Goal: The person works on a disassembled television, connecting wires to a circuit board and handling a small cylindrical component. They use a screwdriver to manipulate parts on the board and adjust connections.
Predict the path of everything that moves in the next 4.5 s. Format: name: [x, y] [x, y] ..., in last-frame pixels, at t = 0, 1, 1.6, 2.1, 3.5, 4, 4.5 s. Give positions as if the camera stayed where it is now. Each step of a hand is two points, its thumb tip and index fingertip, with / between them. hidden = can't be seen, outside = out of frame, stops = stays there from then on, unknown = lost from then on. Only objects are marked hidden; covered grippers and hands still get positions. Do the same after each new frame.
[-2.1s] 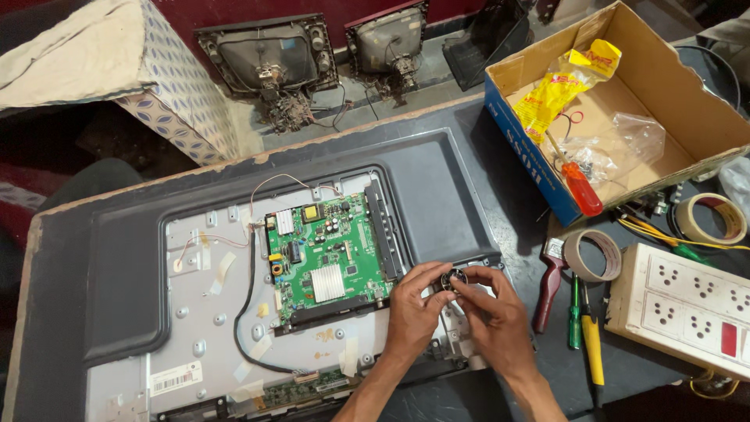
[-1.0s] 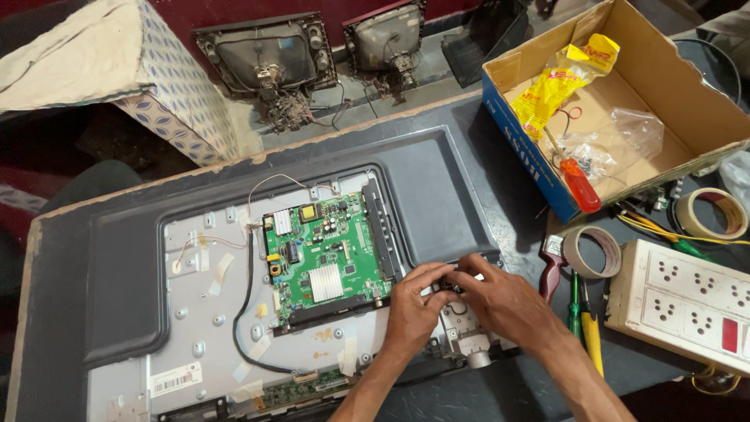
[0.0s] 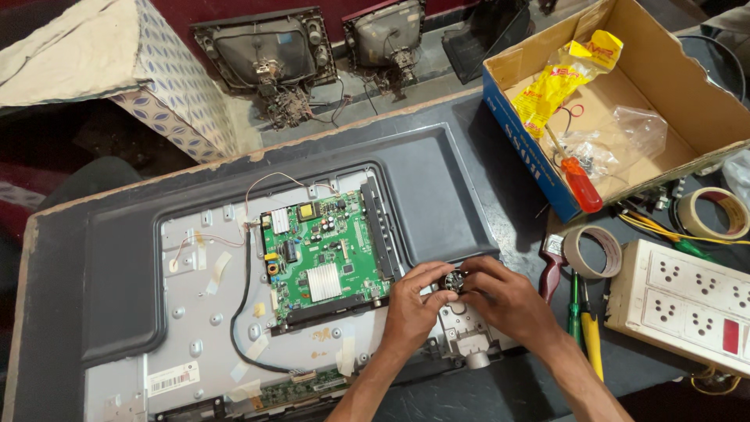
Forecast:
right hand: [463, 298]/[466, 287] [464, 293]/[455, 273] [460, 287]/[457, 271] [462, 272]/[458, 264] [466, 292]/[470, 261] [468, 283]/[466, 266] [463, 278]/[463, 266]

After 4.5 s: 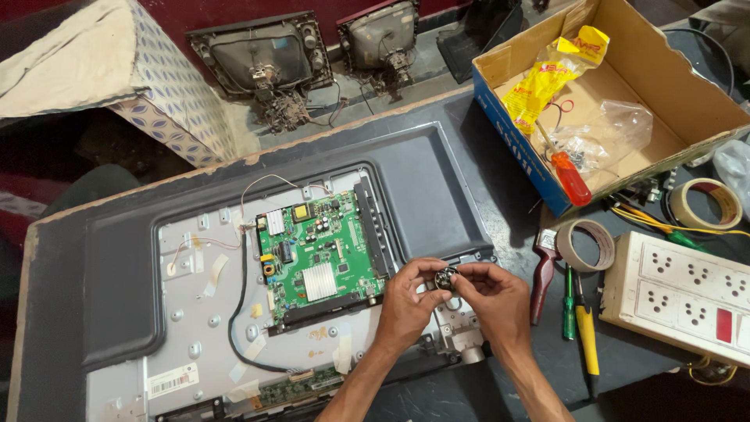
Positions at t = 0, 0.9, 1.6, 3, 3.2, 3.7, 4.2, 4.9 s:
small round metal cap: [446, 279] [446, 283] [452, 280] [459, 288] [458, 291] [461, 293] [465, 290] [465, 283]
left hand: [449, 294]/[446, 267] [454, 286]/[451, 267] [457, 285]/[456, 263] [461, 296]/[457, 270] [460, 295]/[461, 275] [457, 296]/[465, 278] [451, 284]/[458, 271] [437, 277]/[459, 268]
right hand: [455, 278]/[455, 267] [461, 288]/[463, 268] [461, 293]/[462, 267] [462, 313]/[459, 276] [461, 312]/[455, 275] [462, 315]/[456, 276] [463, 307]/[460, 273] [465, 297]/[470, 266]

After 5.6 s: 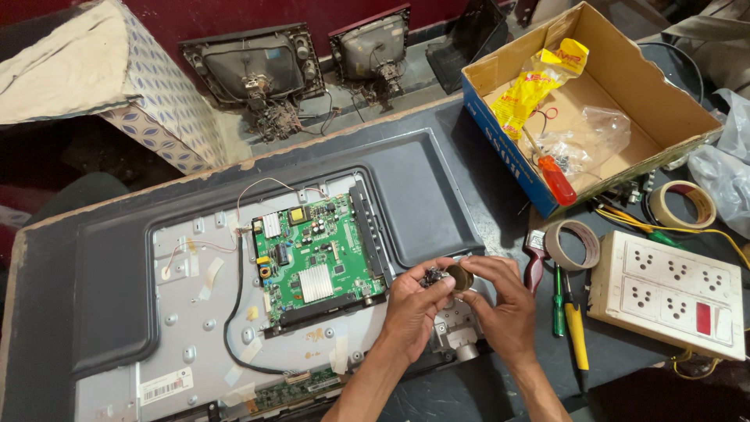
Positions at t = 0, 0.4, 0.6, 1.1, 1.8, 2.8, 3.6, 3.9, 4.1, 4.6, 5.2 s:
bunch of small screws: [432, 278] [444, 281] [444, 281] [432, 279] [429, 278] [429, 281] [428, 277] [432, 275] [432, 274] [445, 273] [448, 274]
left hand: [449, 280]/[451, 262] [431, 276]/[452, 262] [431, 274]/[453, 261] [448, 278]/[452, 264] [442, 280]/[450, 263] [419, 270]/[446, 252] [414, 259]/[442, 255] [411, 255]/[440, 254] [411, 255]/[438, 253] [417, 256]/[428, 245] [419, 258]/[427, 241]

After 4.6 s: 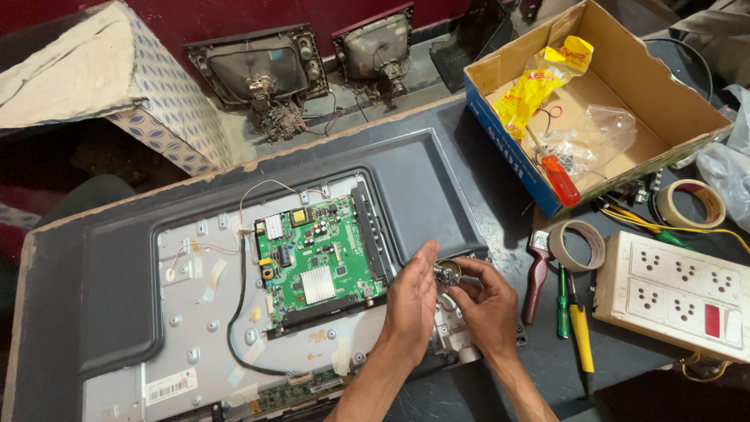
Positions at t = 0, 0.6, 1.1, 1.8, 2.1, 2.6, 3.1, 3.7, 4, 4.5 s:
small round metal cap: [448, 272] [449, 273] [449, 270] [439, 235] stops
bunch of small screws: [445, 274] [449, 275] [448, 272] [438, 236] stops
black sleeved cable with connector: [237, 312] [237, 312] [237, 312] [237, 312] [236, 326] [248, 310] [253, 298] [284, 293] [289, 292] [293, 290]
left hand: [418, 257]/[429, 245] [419, 259]/[427, 242] [416, 262]/[422, 244] [255, 349]/[244, 321] [267, 382]/[263, 363] [232, 329]/[231, 312] [235, 285]/[230, 248] [278, 288]/[302, 262] [286, 280]/[305, 257] [287, 278]/[303, 252]
right hand: [448, 287]/[453, 261] [452, 286]/[458, 256] [450, 287]/[454, 257] [436, 250]/[445, 225] [425, 277]/[436, 255] [338, 328]/[336, 303] [311, 314]/[314, 291] [337, 268]/[330, 242] [340, 263]/[334, 244] [343, 263]/[337, 244]

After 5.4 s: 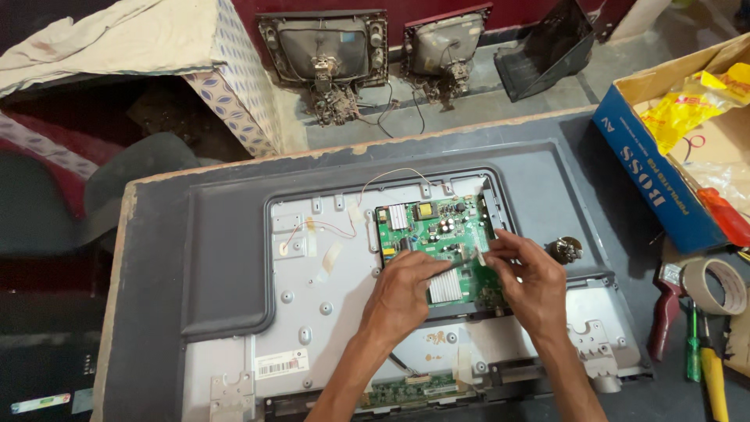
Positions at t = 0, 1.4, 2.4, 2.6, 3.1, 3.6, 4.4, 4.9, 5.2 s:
black sleeved cable with connector: [404, 287] [436, 290] [435, 290] [438, 288] [439, 289] [438, 291] [439, 289] [440, 291] [425, 282]
left hand: [427, 282]/[449, 263] [426, 302]/[447, 286] [427, 308]/[439, 292] [431, 302]/[441, 289] [440, 304]/[444, 288] [437, 305]/[439, 289] [426, 311]/[435, 292] [429, 318]/[438, 297] [419, 293]/[426, 275]
right hand: [492, 259]/[494, 229] [488, 298]/[490, 262] [496, 288]/[498, 270] [497, 285]/[503, 263] [513, 291]/[494, 267] [510, 285]/[491, 267] [488, 270]/[497, 249] [502, 278]/[506, 245] [485, 269]/[512, 222]

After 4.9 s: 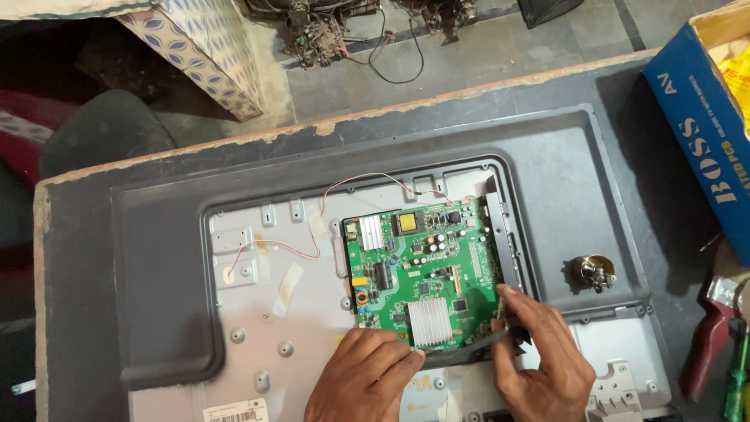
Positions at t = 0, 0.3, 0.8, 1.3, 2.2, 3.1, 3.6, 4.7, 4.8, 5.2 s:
black sleeved cable with connector: [416, 356] [395, 346] [382, 334] [379, 346] [384, 336] [343, 342] [366, 349] [308, 334] stops
left hand: [404, 379]/[415, 356] [390, 352]/[396, 335] [381, 342]/[383, 322] [448, 330]/[436, 304] [439, 328]/[435, 308] [361, 341]/[360, 308] [394, 350]/[389, 319] [317, 324]/[302, 302] stops
right hand: [503, 325]/[511, 287] [481, 315]/[521, 259] [463, 298]/[520, 236] [466, 316]/[527, 294] [468, 309]/[485, 304] [452, 293]/[466, 300] [473, 328]/[482, 322] [507, 361]/[532, 334] stops

